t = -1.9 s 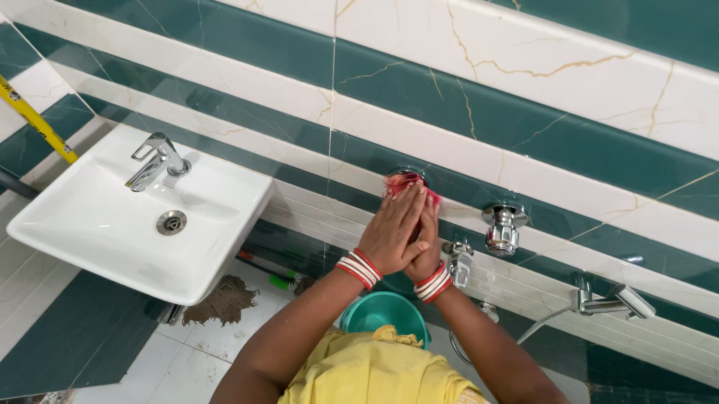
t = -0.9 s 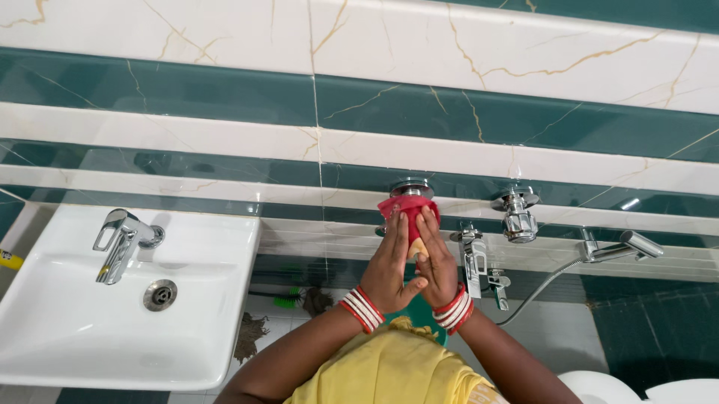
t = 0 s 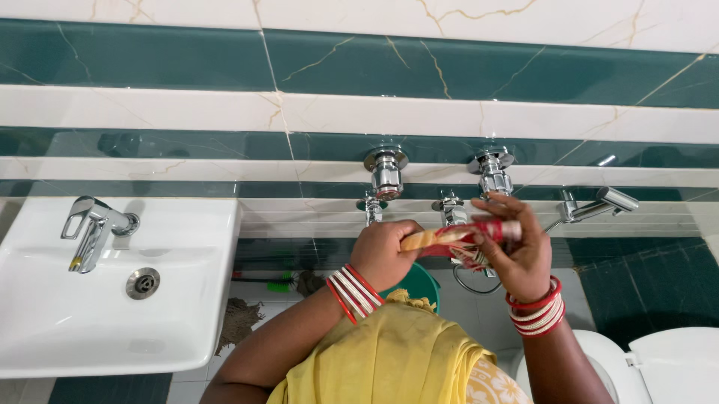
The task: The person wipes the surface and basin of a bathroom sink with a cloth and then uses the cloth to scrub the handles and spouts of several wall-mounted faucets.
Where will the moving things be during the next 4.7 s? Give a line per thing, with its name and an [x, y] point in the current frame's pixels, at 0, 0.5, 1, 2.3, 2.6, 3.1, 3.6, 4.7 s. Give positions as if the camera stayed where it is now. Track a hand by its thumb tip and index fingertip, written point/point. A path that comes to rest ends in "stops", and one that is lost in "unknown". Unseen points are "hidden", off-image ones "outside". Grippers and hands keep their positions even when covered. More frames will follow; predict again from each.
red floral cloth: [463, 238] [470, 268] [502, 258] [506, 266] [495, 278] [432, 224] [393, 170] [395, 183]
left hand: [420, 248]/[421, 241] [467, 264]/[470, 245] [496, 288]/[476, 236] [464, 265]/[477, 258] [453, 247]/[464, 224] [412, 222]/[405, 200] [393, 203]/[380, 161] [388, 217]/[388, 179]
right hand: [478, 240]/[486, 203] [501, 247]/[453, 247] [500, 273]/[503, 255] [512, 282]/[506, 260] [501, 283]/[503, 277] [446, 229]/[464, 177] [401, 196]/[401, 164] [407, 213]/[402, 182]

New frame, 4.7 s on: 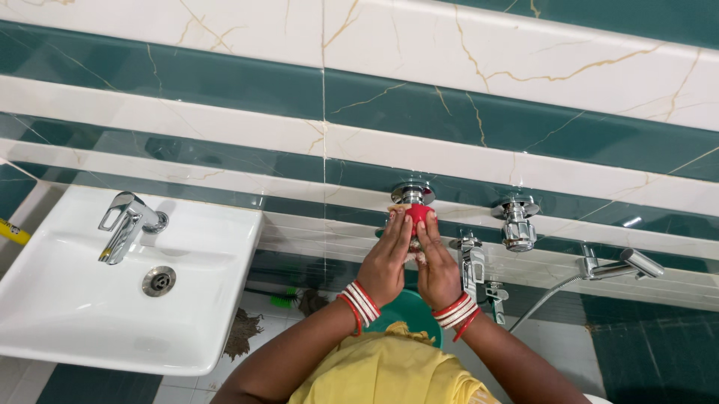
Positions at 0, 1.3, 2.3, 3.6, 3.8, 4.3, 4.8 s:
red floral cloth: [413, 219] [396, 250] [398, 236] [387, 260] [383, 271] stops
left hand: [402, 251]/[408, 214] [403, 309]/[389, 250] [394, 277]/[390, 232] [393, 303]/[378, 249] [383, 317]/[372, 264] [376, 321]/[369, 263] [376, 313]/[372, 263]
right hand: [422, 249]/[421, 219] [398, 281]/[398, 251] [397, 264]/[399, 235] [385, 287]/[389, 257] [382, 301]/[386, 269] [378, 302]/[384, 272] [378, 297]/[387, 267]

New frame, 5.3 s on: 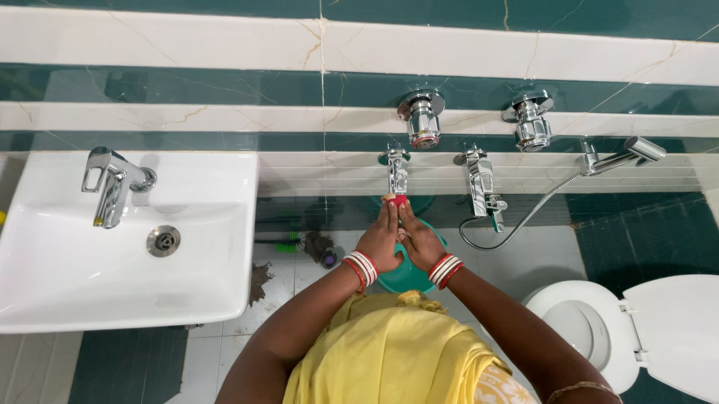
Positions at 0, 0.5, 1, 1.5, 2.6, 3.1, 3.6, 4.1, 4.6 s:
red floral cloth: [399, 204] [402, 235] [507, 185] [513, 172] [518, 183] [515, 176] [513, 193] [505, 183] [503, 187]
left hand: [399, 254]/[389, 203] [407, 276]/[395, 230] [500, 217]/[502, 172] [516, 210]/[505, 169] [516, 234]/[510, 184] [511, 230]/[511, 178] [511, 246]/[509, 199] [510, 235]/[498, 184] [505, 235]/[493, 187]
right hand: [402, 233]/[402, 202] [416, 262]/[408, 232] [511, 208]/[511, 180] [520, 199]/[516, 174] [522, 212]/[521, 184] [518, 208]/[518, 179] [523, 228]/[517, 197] [513, 213]/[506, 185] [513, 222]/[507, 189]

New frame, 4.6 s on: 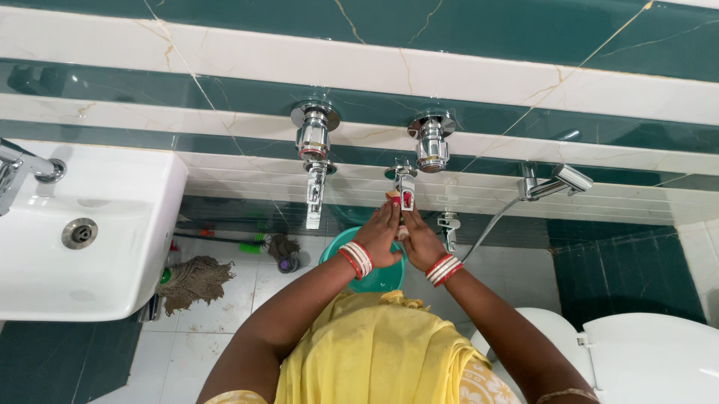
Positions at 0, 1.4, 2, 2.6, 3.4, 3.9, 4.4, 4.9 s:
red floral cloth: [401, 203] [446, 155] [439, 141] [436, 139] [439, 153] [429, 153] [438, 155] [434, 149]
left hand: [399, 253]/[392, 202] [443, 223]/[437, 158] [441, 197]/[430, 136] [438, 197]/[427, 137] [431, 212]/[436, 152] [434, 209]/[415, 152] [433, 214]/[429, 149] [430, 200]/[428, 139]
right hand: [407, 239]/[404, 205] [445, 220]/[448, 161] [441, 185]/[444, 136] [443, 183]/[440, 139] [447, 190]/[449, 152] [437, 193]/[423, 152] [445, 195]/[440, 154] [449, 179]/[438, 138]

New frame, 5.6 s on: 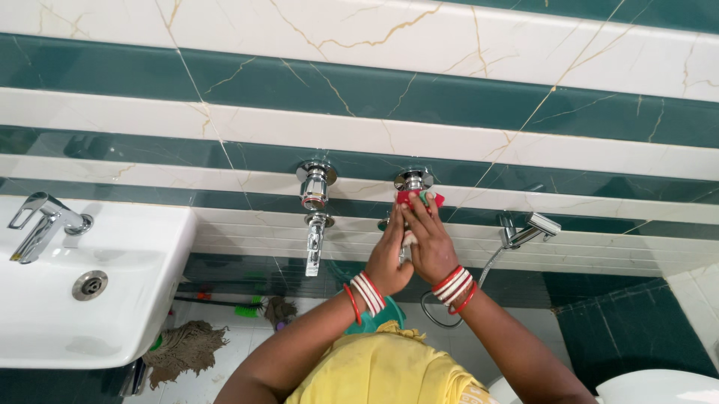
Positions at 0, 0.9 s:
red floral cloth: [417, 203] [412, 282]
left hand: [407, 258]/[397, 204] [357, 346]/[359, 320]
right hand: [416, 236]/[405, 205] [430, 291]/[414, 271]

